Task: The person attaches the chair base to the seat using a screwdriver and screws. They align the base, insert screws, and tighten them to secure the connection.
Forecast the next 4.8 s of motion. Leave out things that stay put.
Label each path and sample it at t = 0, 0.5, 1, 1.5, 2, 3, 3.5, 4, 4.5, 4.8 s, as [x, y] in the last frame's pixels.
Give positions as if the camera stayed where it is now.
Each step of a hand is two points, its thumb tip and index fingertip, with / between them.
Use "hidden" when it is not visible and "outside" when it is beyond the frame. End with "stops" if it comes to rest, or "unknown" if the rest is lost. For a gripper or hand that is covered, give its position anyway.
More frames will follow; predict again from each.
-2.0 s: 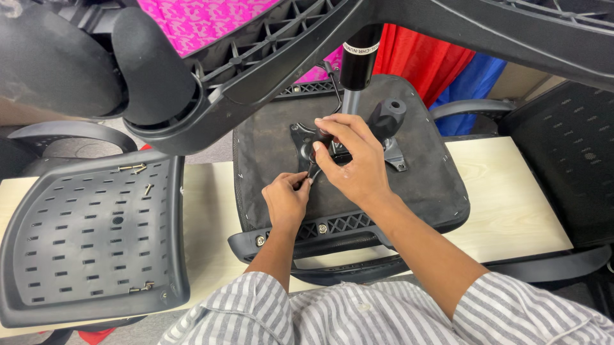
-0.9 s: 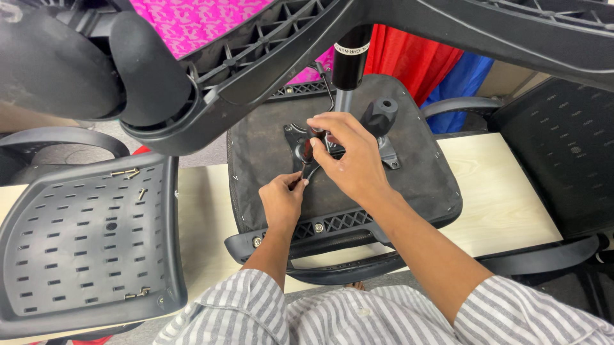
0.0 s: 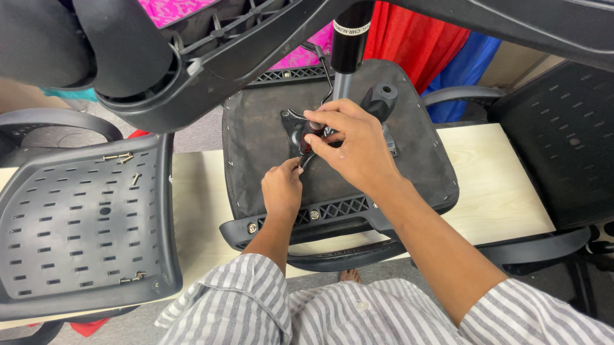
left hand: [298, 168]/[296, 159] [300, 167]/[294, 152] [297, 170]/[289, 145] [301, 169]/[291, 147] [299, 170]/[295, 149] [302, 168]/[297, 163] [304, 167]/[298, 161] [301, 166]/[294, 162] stops
right hand: [310, 139]/[306, 114] [313, 137]/[301, 110] [302, 138]/[313, 120] [299, 143]/[298, 119] [306, 138]/[289, 107] [316, 131]/[308, 105] [299, 128]/[320, 115] [302, 138]/[301, 118] [295, 129]/[310, 106] [282, 131]/[317, 125]

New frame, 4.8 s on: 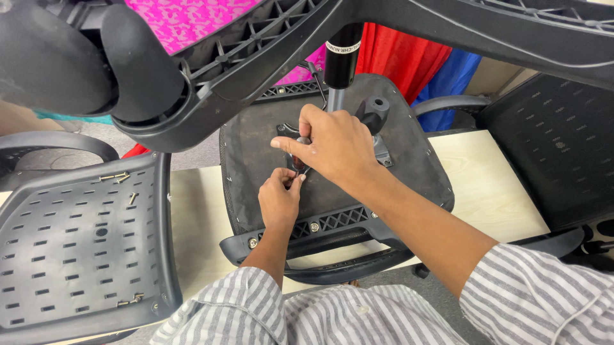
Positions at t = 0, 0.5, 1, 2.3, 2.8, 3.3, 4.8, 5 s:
red and black screwdriver: [297, 160] [293, 148] [299, 145] [296, 155] [294, 153] [290, 151] [284, 144] [287, 147]
left hand: [303, 177]/[291, 176] [299, 176]/[292, 176] [296, 178]/[293, 175] [303, 181]/[289, 169] [297, 177]/[291, 172] [294, 177]/[290, 171] [291, 175]/[288, 162] [289, 179]/[284, 156]
right hand: [279, 145]/[313, 138] [277, 139]/[294, 126] [289, 137]/[293, 117] [283, 142]/[295, 96] [275, 138]/[299, 135] [292, 158]/[285, 140] [285, 139]/[274, 117] [281, 139]/[291, 118]

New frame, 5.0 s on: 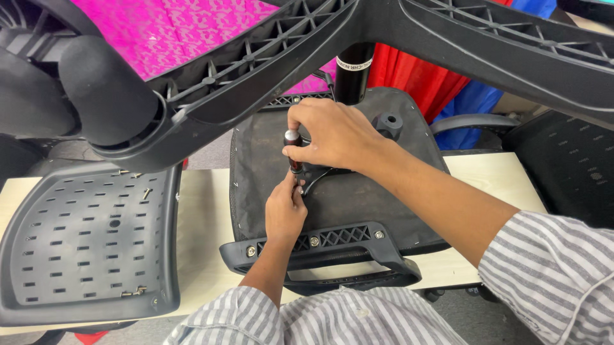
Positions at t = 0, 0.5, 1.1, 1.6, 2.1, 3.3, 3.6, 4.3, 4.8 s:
left hand: [297, 189]/[294, 165] [307, 186]/[299, 178] [301, 185]/[298, 172] [308, 189]/[300, 175] [302, 185]/[300, 173] [299, 184]/[298, 169] [307, 187]/[299, 170] [300, 186]/[296, 170] [306, 189]/[299, 174]
right hand: [289, 152]/[301, 131] [285, 142]/[319, 139] [297, 142]/[303, 128] [292, 143]/[324, 138] [294, 156]/[300, 131] [298, 154]/[298, 135] [298, 151]/[305, 133] [294, 151]/[306, 136] [290, 149]/[314, 136]

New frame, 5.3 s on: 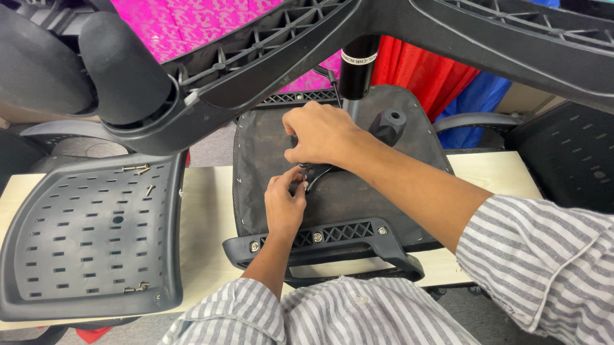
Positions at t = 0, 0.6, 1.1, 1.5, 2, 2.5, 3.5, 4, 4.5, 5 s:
red and black screwdriver: [297, 153] [301, 162] [297, 150] [301, 162] [299, 155] [302, 160] [276, 189] [245, 218] stops
short silver screw: [129, 289] [129, 289] [129, 289] [129, 289] [129, 289] [129, 289] [129, 289] [132, 289] [134, 290] [136, 231]
left hand: [304, 185]/[301, 168] [308, 190]/[300, 168] [303, 183]/[295, 165] [308, 189]/[296, 164] [303, 185]/[296, 162] [302, 191]/[299, 168] [155, 301]/[146, 296] [164, 284]/[158, 283] [167, 287]/[162, 291] [167, 220]/[167, 222]
right hand: [295, 155]/[297, 133] [297, 155]/[311, 139] [300, 159]/[297, 137] [294, 155]/[305, 139] [302, 161]/[301, 139] [299, 153]/[309, 138] [257, 144]/[263, 153] [233, 182]/[238, 186] [232, 180]/[236, 185] [227, 181]/[230, 187]

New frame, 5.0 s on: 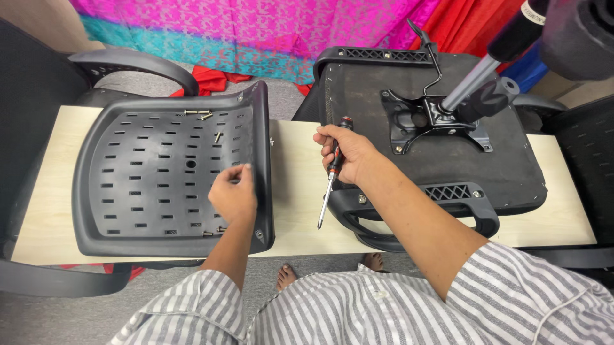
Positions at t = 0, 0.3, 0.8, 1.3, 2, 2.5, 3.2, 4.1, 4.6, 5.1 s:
red and black screwdriver: [334, 170] [356, 169] [465, 169] [502, 170] [506, 165] [484, 159] [485, 160] [487, 160] [481, 165] [489, 162]
short silver screw: [247, 167] [335, 139] [474, 135] [518, 133] [523, 129] [492, 124] [491, 128] [508, 126] [485, 130] [493, 126]
left hand: [246, 165]/[242, 168] [319, 138]/[312, 140] [449, 142]/[444, 140] [485, 146]/[480, 130] [466, 145]/[464, 135] [416, 141]/[396, 126] [419, 139]/[406, 124] [469, 140]/[467, 128] [466, 141]/[461, 130] [468, 137]/[460, 126]
right hand: [320, 128]/[322, 135] [342, 123]/[341, 131] [456, 132]/[453, 135] [496, 131]/[490, 136] [498, 130]/[493, 135] [466, 129]/[464, 130] [465, 135]/[463, 133] [474, 132]/[472, 130] [455, 136]/[453, 137] [462, 134]/[459, 134]

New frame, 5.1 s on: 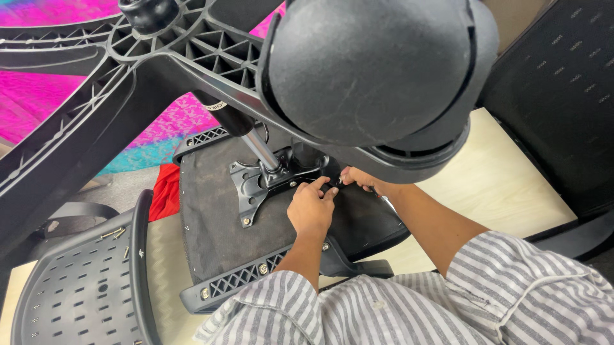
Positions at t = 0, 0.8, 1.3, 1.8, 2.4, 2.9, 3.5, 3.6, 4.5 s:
red and black screwdriver: [386, 199] [344, 167] [343, 168] [340, 168] [380, 171] [380, 166] hidden hidden [346, 156]
right hand: [345, 181]/[346, 180] [343, 175]/[347, 170] [345, 182]/[353, 179] [342, 183]/[350, 176] [350, 140]/[355, 149] [348, 114]/[347, 110] [315, 117]/[323, 116] [327, 106]/[328, 104] [340, 135]/[346, 125]

